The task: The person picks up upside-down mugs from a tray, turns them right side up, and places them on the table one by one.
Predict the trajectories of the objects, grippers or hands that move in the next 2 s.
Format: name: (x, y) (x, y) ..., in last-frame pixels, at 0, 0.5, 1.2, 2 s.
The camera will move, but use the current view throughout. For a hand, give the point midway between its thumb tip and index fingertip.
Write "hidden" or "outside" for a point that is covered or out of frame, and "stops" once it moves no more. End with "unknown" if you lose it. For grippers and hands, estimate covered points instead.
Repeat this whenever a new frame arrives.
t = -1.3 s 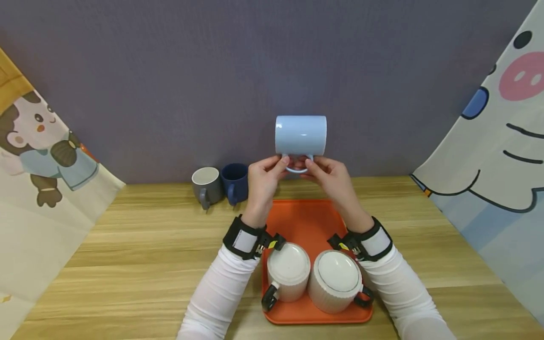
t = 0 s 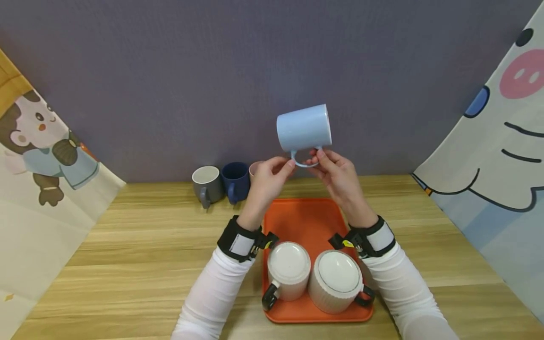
light blue mug: (303, 129) (306, 130) (304, 137) (301, 147)
left hand: (296, 161) (285, 166) (275, 188) (262, 199)
right hand: (318, 152) (318, 151) (312, 156) (309, 162)

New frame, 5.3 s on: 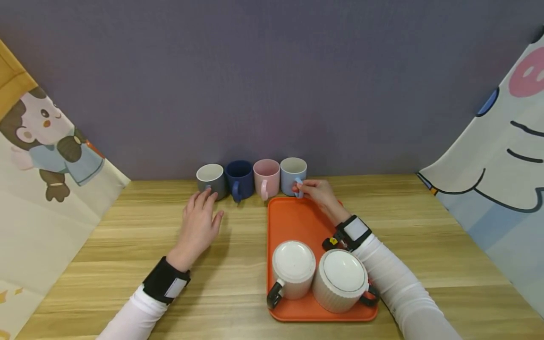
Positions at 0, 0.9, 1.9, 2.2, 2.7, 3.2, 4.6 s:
left hand: (220, 204) (219, 203) (231, 199) (238, 197) (250, 195) (259, 194) (281, 196)
right hand: (300, 185) (298, 185) (312, 183) (317, 192) (328, 204) (336, 213) (364, 260)

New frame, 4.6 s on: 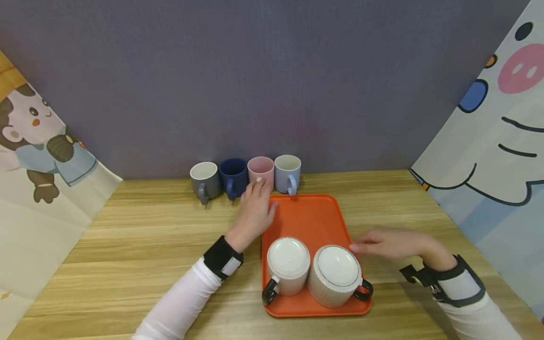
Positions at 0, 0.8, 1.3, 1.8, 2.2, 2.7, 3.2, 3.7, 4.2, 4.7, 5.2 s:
white ribbed mug with black rim and handle: (334, 276) (334, 276) (334, 276) (331, 277) (331, 276) (329, 272) (329, 269) (329, 265) (330, 252) (325, 228) (318, 208)
left hand: (276, 194) (286, 191) (284, 188) (284, 188) (283, 188) (283, 188) (283, 188) (282, 188) (282, 188) (280, 184) (279, 180)
right hand: (357, 256) (371, 290) (366, 292) (365, 292) (363, 289) (361, 280) (363, 273) (363, 266) (362, 250) (358, 232) (348, 216)

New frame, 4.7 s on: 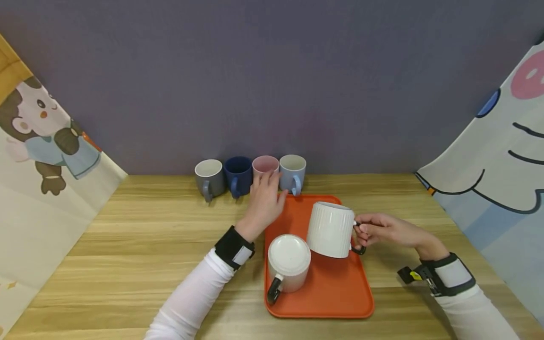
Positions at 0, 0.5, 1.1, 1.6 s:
white ribbed mug with black rim and handle: (331, 230) (323, 209) (317, 186) hidden
right hand: (365, 234) (356, 218) (345, 200) unknown

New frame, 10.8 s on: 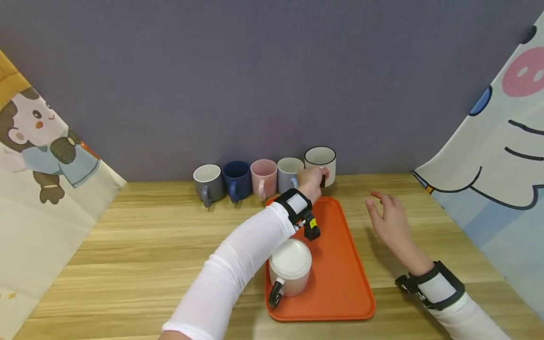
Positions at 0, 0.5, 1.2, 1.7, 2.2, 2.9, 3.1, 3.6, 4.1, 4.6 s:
left hand: (331, 170) (328, 174) (326, 182) (327, 182) (333, 175) (313, 159) (306, 165) (291, 187) (283, 215) (282, 244)
right hand: (374, 197) (376, 198) (378, 199) (380, 200) (375, 197) (356, 194) (350, 193) (343, 191) (337, 188) (330, 187)

